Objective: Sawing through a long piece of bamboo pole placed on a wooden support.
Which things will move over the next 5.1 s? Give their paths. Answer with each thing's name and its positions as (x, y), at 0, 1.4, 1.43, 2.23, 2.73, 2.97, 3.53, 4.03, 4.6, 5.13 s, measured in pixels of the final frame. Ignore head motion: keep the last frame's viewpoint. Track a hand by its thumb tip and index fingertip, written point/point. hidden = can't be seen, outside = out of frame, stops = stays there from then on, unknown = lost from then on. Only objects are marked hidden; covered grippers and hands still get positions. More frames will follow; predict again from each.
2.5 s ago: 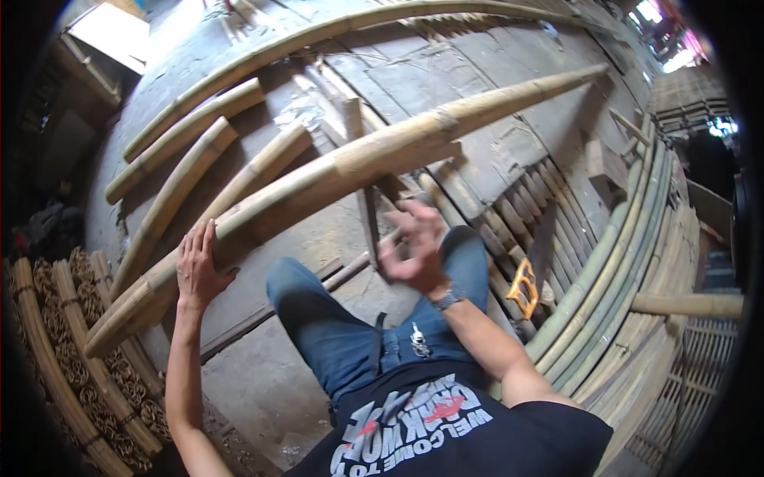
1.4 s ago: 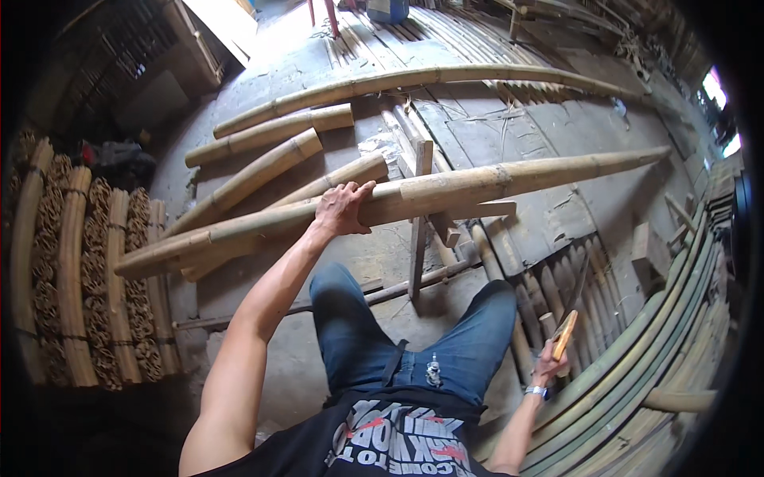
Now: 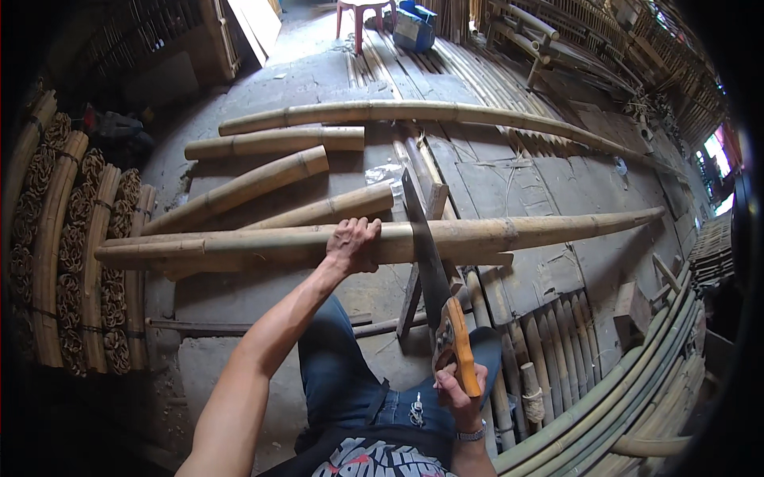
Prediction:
hand saw with orange handle: (439, 292) (436, 298) (434, 312) (430, 312) (441, 253) (431, 316) (442, 266) (433, 301) (437, 367) (432, 348)
right hand: (438, 369)/(444, 380) (430, 367)/(442, 373) (430, 383)/(443, 389) (424, 380)/(433, 386) (419, 299)/(428, 305) (422, 386)/(432, 391) (417, 318)/(426, 322) (418, 367)/(430, 374) (424, 439)/(436, 445) (421, 415)/(433, 422)

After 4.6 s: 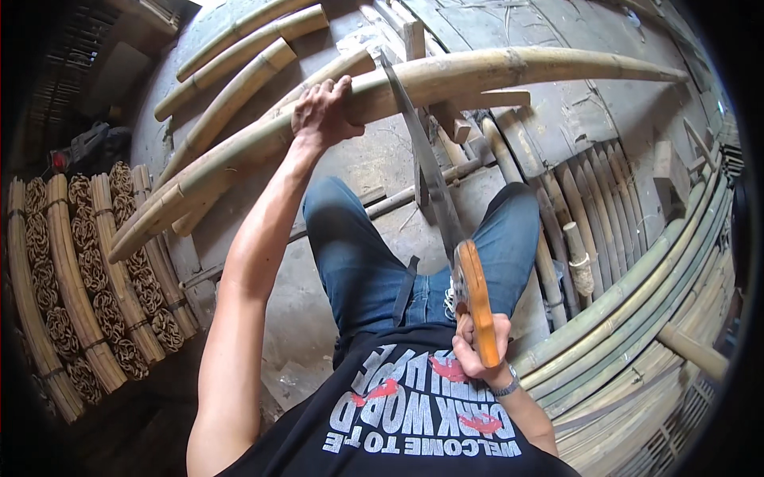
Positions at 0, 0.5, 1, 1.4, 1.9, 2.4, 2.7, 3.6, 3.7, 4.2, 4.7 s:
hand saw with orange handle: (454, 238) (443, 214) (402, 98) (447, 211) (450, 239) (416, 130) (457, 252) (416, 114) (401, 106) (437, 178) (425, 117)
long thick bamboo pole: (388, 92) (381, 95) (384, 94) (389, 89) (387, 92) (389, 95) (388, 89) (395, 90) (386, 97) (394, 85) (413, 89)
left hand: (355, 122)/(349, 76) (350, 127)/(345, 80) (355, 132)/(349, 84) (354, 119)/(351, 73) (355, 121)/(347, 77) (357, 124)/(344, 80) (355, 116)/(341, 76) (358, 117)/(342, 79) (356, 121)/(340, 82) (357, 115)/(342, 76) (385, 114)/(357, 86)
right hand: (458, 334)/(472, 341) (450, 303)/(466, 311) (412, 194)/(424, 197) (453, 292)/(468, 299) (449, 316)/(461, 320) (421, 223)/(431, 227) (453, 322)/(465, 328) (420, 211)/(434, 217) (409, 186)/(417, 187) (435, 264)/(448, 271) (424, 192)/(430, 189)

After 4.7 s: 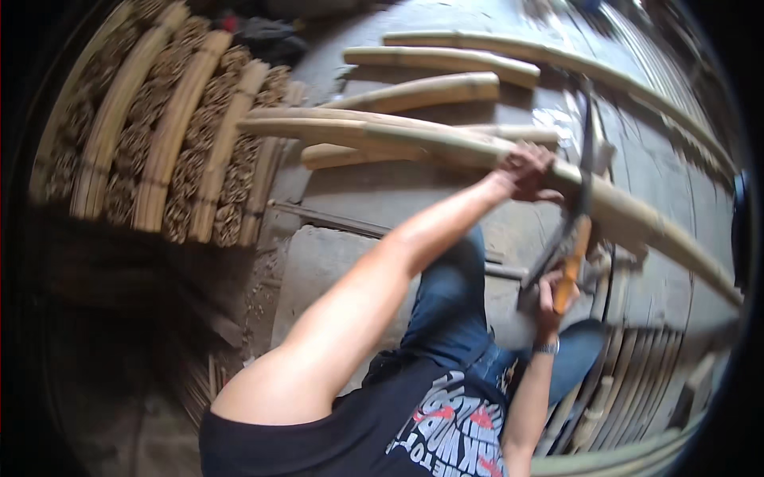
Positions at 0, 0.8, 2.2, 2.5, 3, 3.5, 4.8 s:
hand saw with orange handle: (579, 221) (577, 215) (569, 225) (569, 222) (566, 219) (567, 211) (553, 300)
long thick bamboo pole: (573, 187) (561, 181) (559, 184) (562, 185) (562, 183) (558, 179) (565, 181)
left hand: (551, 196)/(544, 158) (326, 114)/(298, 135) (323, 108)/(290, 121) (436, 121)/(420, 92) (503, 158)/(502, 137) (496, 180)/(516, 135) (500, 174)/(515, 137)
right hand: (541, 277)/(547, 278) (542, 282)/(549, 285) (535, 282)/(537, 287) (535, 280)/(539, 287) (530, 281)/(536, 288) (531, 277)/(536, 283) (517, 362)/(522, 374)

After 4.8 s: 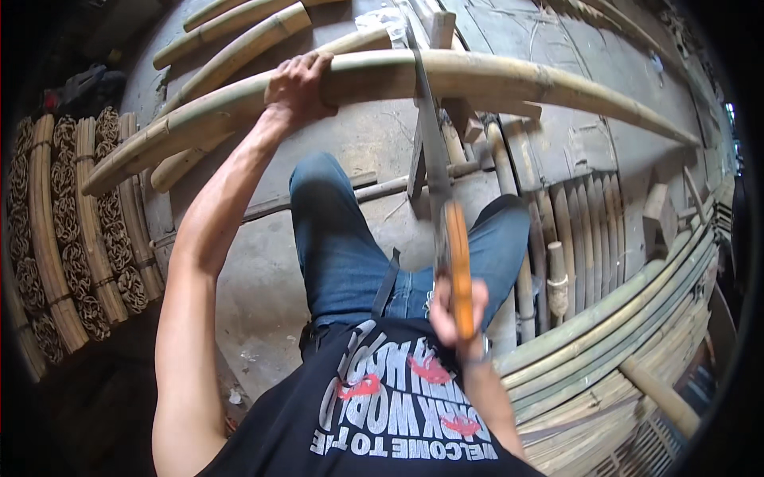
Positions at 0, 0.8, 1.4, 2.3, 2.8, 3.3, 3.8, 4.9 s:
hand saw with orange handle: (444, 203) (425, 98) (422, 62) outside outside (497, 124) (451, 129) (431, 118)
long thick bamboo pole: (408, 74) (406, 80) (401, 77) (428, 75) (409, 79) stops
right hand: (437, 283)/(448, 293) (414, 183)/(425, 188) (410, 134)/(423, 142) outside outside (468, 204)/(477, 209) (444, 232)/(457, 238) (421, 196)/(428, 201)

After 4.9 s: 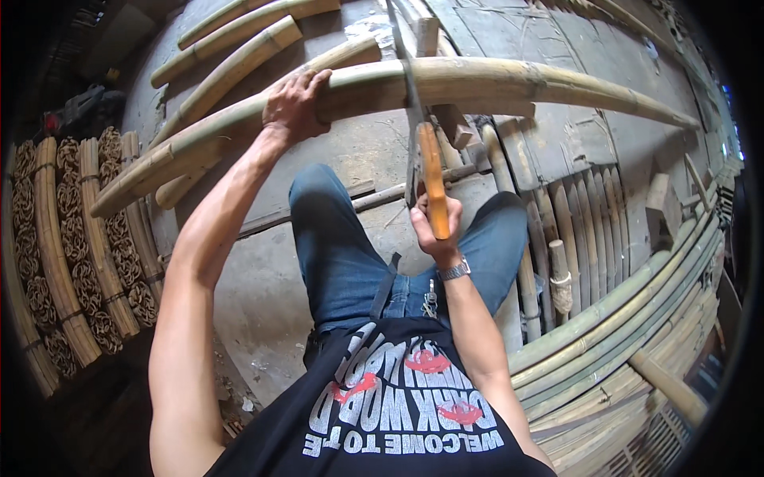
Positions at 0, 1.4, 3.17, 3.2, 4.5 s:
hand saw with orange handle: (421, 125) (420, 116) (441, 176) (431, 151) (420, 178)
long thick bamboo pole: (398, 85) (402, 83) (408, 85) (406, 84) (388, 69)
left hand: (324, 112)/(332, 65) (330, 110)/(329, 67) (337, 105)/(336, 59) (339, 105)/(337, 62) (331, 103)/(333, 60)
right hand: (414, 205)/(421, 209) (414, 191)/(420, 192) (437, 253)/(447, 257) (429, 233)/(439, 235) (422, 258)/(432, 257)

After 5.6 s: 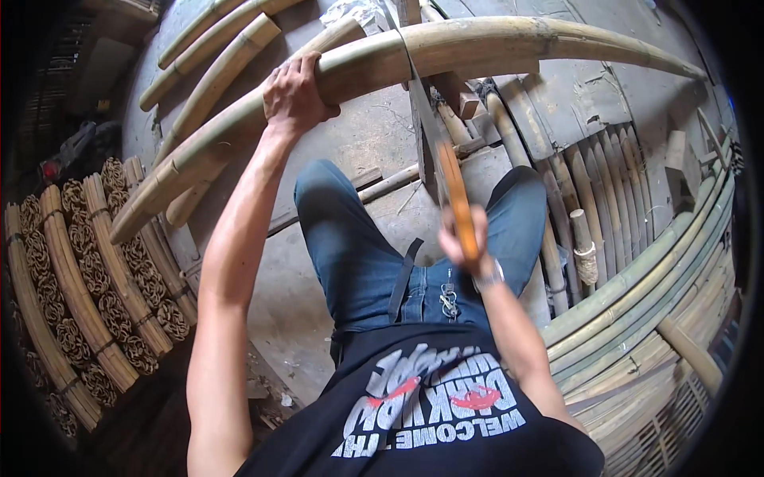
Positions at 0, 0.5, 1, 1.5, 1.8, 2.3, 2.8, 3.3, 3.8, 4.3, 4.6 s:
hand saw with orange handle: (439, 145) (417, 64) (425, 48) (438, 127) (426, 105) (417, 63) (413, 67) (422, 58) (424, 84) (419, 84) (405, 139)
long thick bamboo pole: (396, 57) (408, 54) (413, 51) (398, 53) (395, 56) (399, 55) (395, 57) (402, 56) (400, 57) (405, 54) (543, 42)
left hand: (335, 96)/(321, 50) (337, 97)/(322, 50) (343, 98)/(327, 49) (338, 100)/(323, 50) (333, 106)/(317, 58) (336, 109)/(321, 59) (343, 105)/(327, 56) (346, 105)/(331, 60) (345, 102)/(330, 57) (344, 103)/(326, 58) (304, 64)/(272, 23)
right hand: (453, 220)/(460, 222) (422, 158)/(431, 160) (424, 141)/(437, 145) (449, 220)/(460, 223) (437, 200)/(449, 203) (419, 153)/(433, 158) (421, 158)/(433, 161) (427, 150)/(436, 156) (425, 164)/(435, 169) (421, 168)/(431, 171) (413, 225)/(421, 220)

